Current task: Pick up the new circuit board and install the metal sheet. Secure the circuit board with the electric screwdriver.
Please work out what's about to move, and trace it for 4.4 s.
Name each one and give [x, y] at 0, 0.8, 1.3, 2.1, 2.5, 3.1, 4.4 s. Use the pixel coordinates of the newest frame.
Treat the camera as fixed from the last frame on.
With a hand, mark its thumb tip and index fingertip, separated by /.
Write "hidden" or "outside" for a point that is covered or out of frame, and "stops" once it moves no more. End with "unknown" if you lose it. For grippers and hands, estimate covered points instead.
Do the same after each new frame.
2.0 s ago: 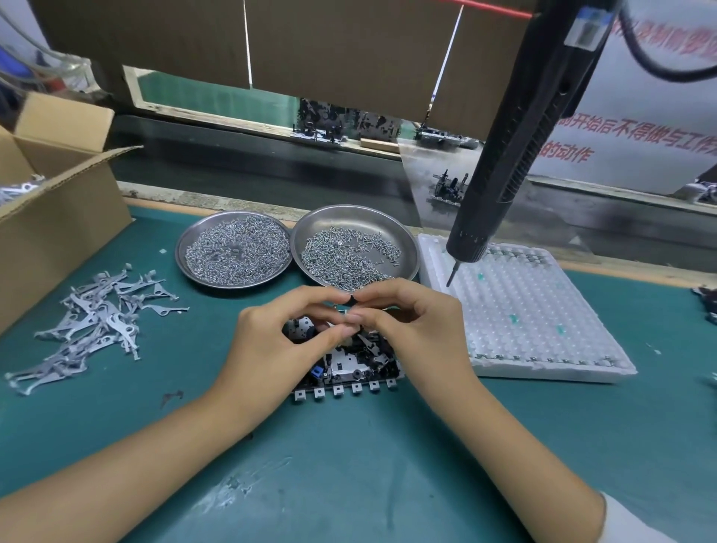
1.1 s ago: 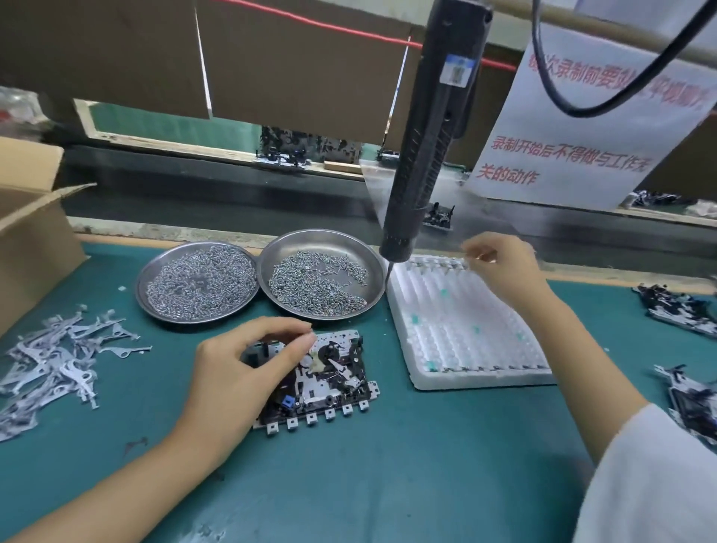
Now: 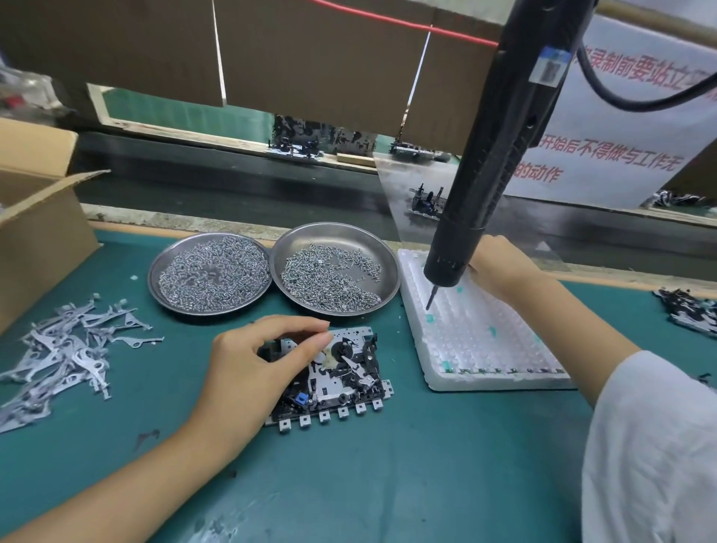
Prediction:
black electric screwdriver: [506, 129] [506, 129] [506, 129] [506, 129] [506, 129] [506, 129] [474, 141]
small green and silver component: [470, 269] [359, 334] [348, 344] [343, 356] [333, 379] [329, 394] [336, 387]
left hand: [331, 340]/[331, 327] [341, 350]/[347, 328] [342, 357]/[346, 340] [352, 361]/[346, 328] [331, 349]/[335, 323] [327, 386]/[336, 356] [343, 405]/[346, 383]
right hand: [480, 259]/[469, 260] [355, 350]/[354, 323] [352, 354]/[346, 333] [347, 360]/[337, 340] [338, 385]/[330, 374] [336, 400]/[322, 390] [397, 166]/[454, 135]

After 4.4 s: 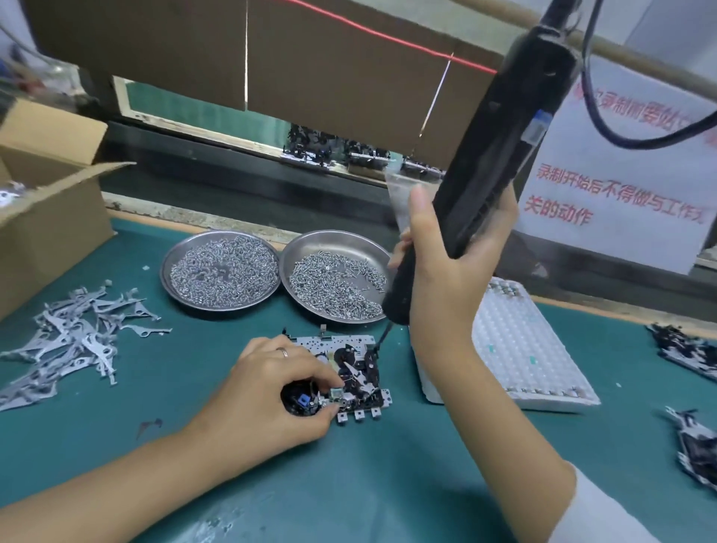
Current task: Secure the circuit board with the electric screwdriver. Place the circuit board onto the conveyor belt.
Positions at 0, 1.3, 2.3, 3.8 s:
black electric screwdriver: [484, 168] [446, 226] [451, 229] [514, 166]
black and silver mechanism board: [334, 378] [334, 378] [334, 378] [615, 494]
left hand: [342, 412]/[345, 391] [333, 413]/[331, 395] [334, 414]/[337, 392] [280, 319]/[308, 316]
right hand: [415, 188]/[470, 163] [368, 269]/[387, 269] [387, 264]/[407, 262] [569, 509]/[549, 503]

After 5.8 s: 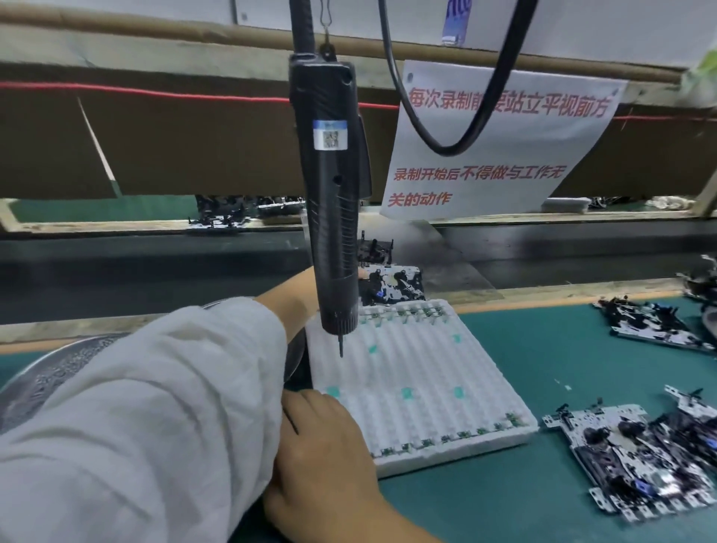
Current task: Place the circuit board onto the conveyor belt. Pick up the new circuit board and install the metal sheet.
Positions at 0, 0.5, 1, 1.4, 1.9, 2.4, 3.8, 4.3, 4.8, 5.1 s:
black and silver mechanism board: hidden hidden hidden [182, 355] outside [170, 524] stops
flat silver metal lever: hidden hidden hidden hidden hidden hidden [128, 494] [186, 499] [195, 517] [195, 519]

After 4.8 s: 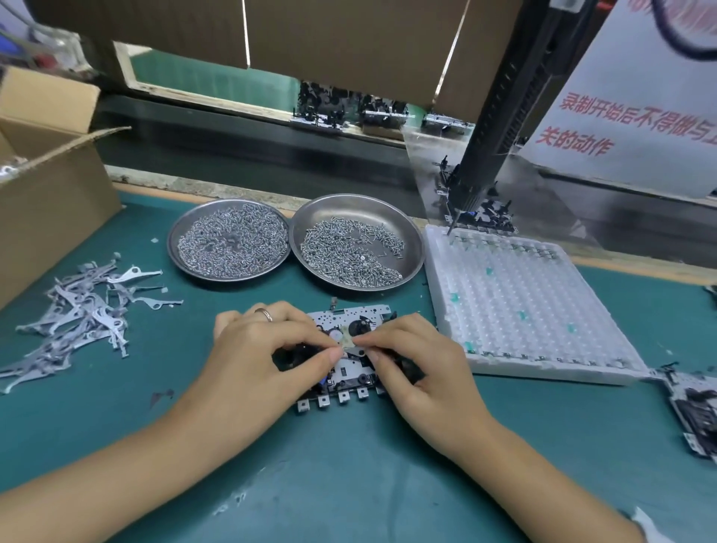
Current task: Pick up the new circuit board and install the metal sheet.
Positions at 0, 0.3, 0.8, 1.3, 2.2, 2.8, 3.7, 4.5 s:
left hand: [357, 352]/[354, 351] [351, 363]/[354, 370] [353, 368]/[346, 382] [357, 370]/[356, 357] [347, 373]/[345, 377] [255, 248]/[255, 230] [264, 249]/[271, 240] [328, 276]/[324, 250]
right hand: [371, 347]/[353, 337] [372, 354]/[354, 342] [375, 359]/[352, 349] [361, 369]/[353, 352] [385, 335]/[375, 341] [387, 331]/[376, 340] [361, 268]/[369, 259] [382, 240]/[379, 246]

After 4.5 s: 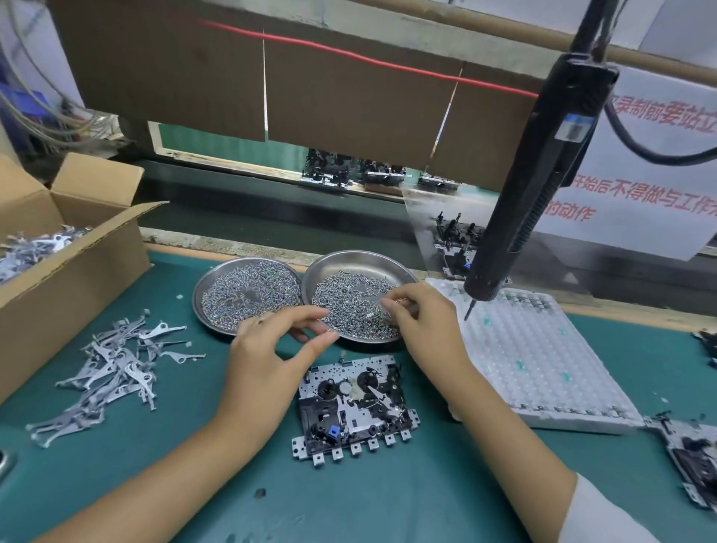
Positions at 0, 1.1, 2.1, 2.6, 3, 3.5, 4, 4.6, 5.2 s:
small green and silver component: hidden hidden hidden hidden [478, 284] [393, 353] [377, 358] [377, 363] [365, 402]
left hand: [339, 336]/[335, 312] [365, 360]/[358, 328] [342, 343]/[347, 330] [334, 333]/[337, 321] [340, 338]/[343, 326] [360, 356]/[366, 337] [366, 369]/[370, 345] [381, 378]/[381, 359] [370, 398]/[378, 351]
right hand: [385, 298]/[382, 302] [354, 353]/[347, 350] [470, 350]/[460, 349] [507, 294]/[484, 286] [498, 288]/[475, 278] [405, 363]/[398, 351] [373, 372]/[376, 345] [372, 369]/[372, 347] [370, 411]/[359, 395]

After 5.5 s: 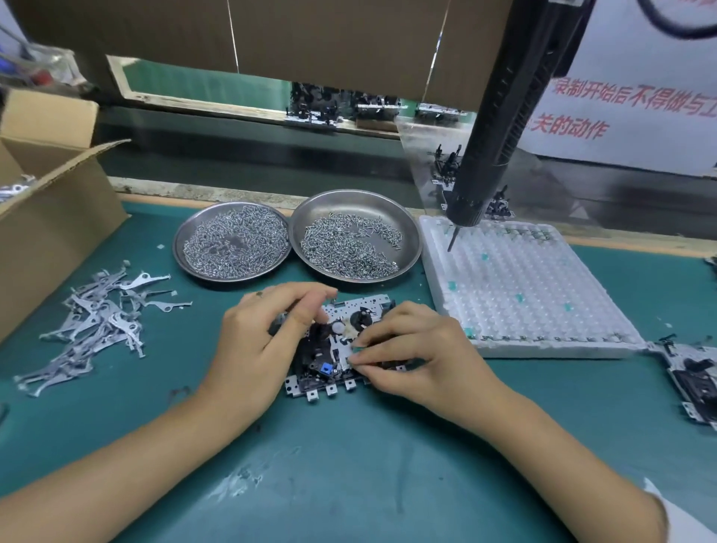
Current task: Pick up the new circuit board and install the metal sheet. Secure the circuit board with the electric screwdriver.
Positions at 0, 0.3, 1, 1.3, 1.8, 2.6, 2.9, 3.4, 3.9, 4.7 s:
black electric screwdriver: [511, 87] [511, 87] [511, 87] [511, 87] [511, 87] [464, 169] [441, 178] [434, 182] stops
left hand: [322, 292]/[343, 290] [342, 323]/[349, 328] [357, 378]/[354, 342] [358, 374]/[357, 341] [363, 375]/[359, 360] [362, 371]/[359, 356] [364, 374]/[358, 360] [363, 374]/[354, 362] [363, 376]/[354, 361] [362, 378]/[359, 358]
right hand: [359, 365]/[351, 356] [356, 366]/[348, 360] [358, 372]/[347, 357] [363, 369]/[349, 358] [448, 180]/[543, 112] [386, 228]/[421, 225] [371, 232]/[404, 225] [368, 233]/[400, 226] [367, 237]/[400, 227] [377, 233]/[407, 224]

